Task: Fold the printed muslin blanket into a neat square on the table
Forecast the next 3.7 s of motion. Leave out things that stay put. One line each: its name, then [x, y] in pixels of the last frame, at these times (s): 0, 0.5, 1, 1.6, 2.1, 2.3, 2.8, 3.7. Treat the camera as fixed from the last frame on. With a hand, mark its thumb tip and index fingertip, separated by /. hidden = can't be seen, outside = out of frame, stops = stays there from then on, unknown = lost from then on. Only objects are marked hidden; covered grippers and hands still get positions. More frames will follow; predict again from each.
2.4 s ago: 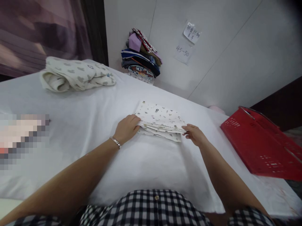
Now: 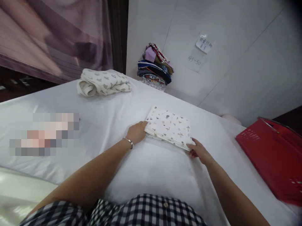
left hand: [144, 130]/[147, 124] [144, 130]/[147, 123] [139, 128]/[140, 124] [146, 127]/[147, 125] [137, 129]/[139, 125] [136, 130]/[138, 127] [134, 131]/[130, 132] [159, 124]/[155, 115]
right hand: [187, 144]/[189, 139] [186, 145]/[188, 148] [182, 149]/[183, 149] [163, 149]/[163, 135] [163, 149]/[163, 136] [163, 149]/[162, 136] [163, 149]/[162, 136] [168, 133]/[167, 122]

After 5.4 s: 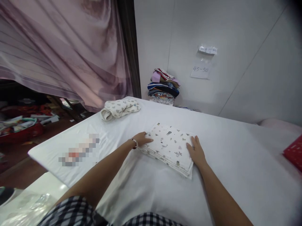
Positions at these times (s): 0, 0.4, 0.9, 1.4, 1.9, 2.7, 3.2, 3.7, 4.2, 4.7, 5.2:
white printed muslin blanket: [167, 147] [163, 149] [165, 147] [165, 147] [165, 148] [164, 147] [161, 147] stops
right hand: [188, 144]/[192, 137] [185, 145]/[187, 137] [168, 167]/[164, 160] [166, 167]/[164, 167] [163, 174]/[165, 169] [168, 173]/[165, 167] [175, 172]/[166, 166] [175, 165]/[172, 165] [189, 144]/[189, 145] [189, 138]/[191, 137] [187, 149]/[190, 152]

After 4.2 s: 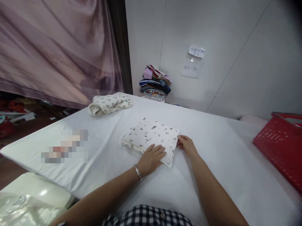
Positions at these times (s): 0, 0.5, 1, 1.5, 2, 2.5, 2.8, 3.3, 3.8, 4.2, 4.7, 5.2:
left hand: [162, 162]/[167, 154] [162, 159]/[167, 153] [162, 161]/[167, 154] [163, 160]/[167, 153] [167, 157]/[167, 157] [167, 163]/[168, 159] [166, 162]/[169, 160] [164, 154]/[164, 152] [163, 153]/[164, 148] [165, 156]/[168, 150] [166, 162]/[170, 158] [166, 165]/[170, 157]
right hand: [178, 136]/[178, 137] [178, 130]/[180, 130] [176, 140]/[178, 143] [170, 160]/[171, 167] [169, 164]/[169, 166] [168, 165]/[168, 167] [168, 166]/[168, 168] [176, 158]/[172, 155] [171, 162]/[171, 165] [168, 164]/[169, 166] [171, 165]/[172, 166] [170, 163]/[172, 165]

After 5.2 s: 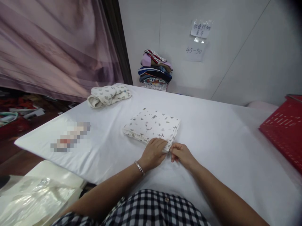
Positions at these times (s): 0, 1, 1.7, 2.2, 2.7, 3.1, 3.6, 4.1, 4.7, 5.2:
white printed muslin blanket: [152, 127] [152, 127] [152, 126] [153, 126] [153, 127] [153, 128] [154, 131] [153, 132] [154, 134] [156, 135]
left hand: [165, 152]/[169, 145] [163, 142]/[166, 138] [163, 144]/[166, 139] [163, 143]/[168, 139] [163, 144]/[169, 140] [164, 146]/[168, 141] [166, 149]/[170, 145] [168, 152]/[170, 149] [152, 142]/[151, 133] [131, 125]/[130, 127]
right hand: [170, 150]/[171, 153] [169, 150]/[172, 154] [171, 150]/[170, 151] [170, 153]/[165, 150] [174, 151]/[167, 149] [171, 150]/[169, 148] [174, 143]/[171, 144] [172, 144]/[167, 145] [169, 150]/[169, 151] [169, 150]/[167, 151]

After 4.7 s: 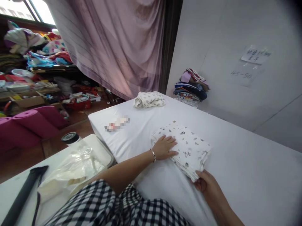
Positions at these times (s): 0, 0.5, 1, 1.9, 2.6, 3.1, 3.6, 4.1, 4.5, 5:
white printed muslin blanket: [182, 146] [183, 147] [185, 145] [182, 146] [183, 151] [181, 149] [181, 149] [181, 149] [183, 150] [172, 144]
left hand: [179, 153]/[178, 144] [162, 129]/[159, 130] unknown
right hand: [196, 170]/[194, 170] [196, 170]/[193, 169] [203, 167]/[199, 165] [204, 168]/[197, 169] [201, 171]/[197, 169] [204, 170]/[200, 170] [208, 157]/[212, 159] [207, 157]/[205, 157] [207, 156]/[203, 155] [179, 148]/[180, 137]

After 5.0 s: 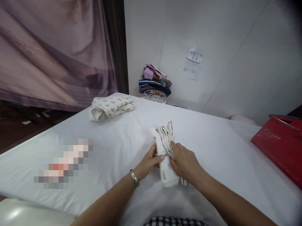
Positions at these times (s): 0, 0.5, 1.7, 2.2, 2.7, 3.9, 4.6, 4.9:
white printed muslin blanket: [166, 155] [171, 156] [149, 147] [160, 149] [164, 147] [160, 149] [162, 150] [162, 150]
left hand: [164, 156]/[163, 143] [163, 157]/[162, 140] [146, 143]/[144, 132] [130, 132]/[132, 132] [142, 143]/[134, 135] [131, 168]/[128, 152] [126, 161]/[128, 151] [126, 162]/[127, 153]
right hand: [174, 156]/[171, 143] [171, 154]/[170, 148] [157, 144]/[159, 135] [172, 142]/[174, 137] unknown

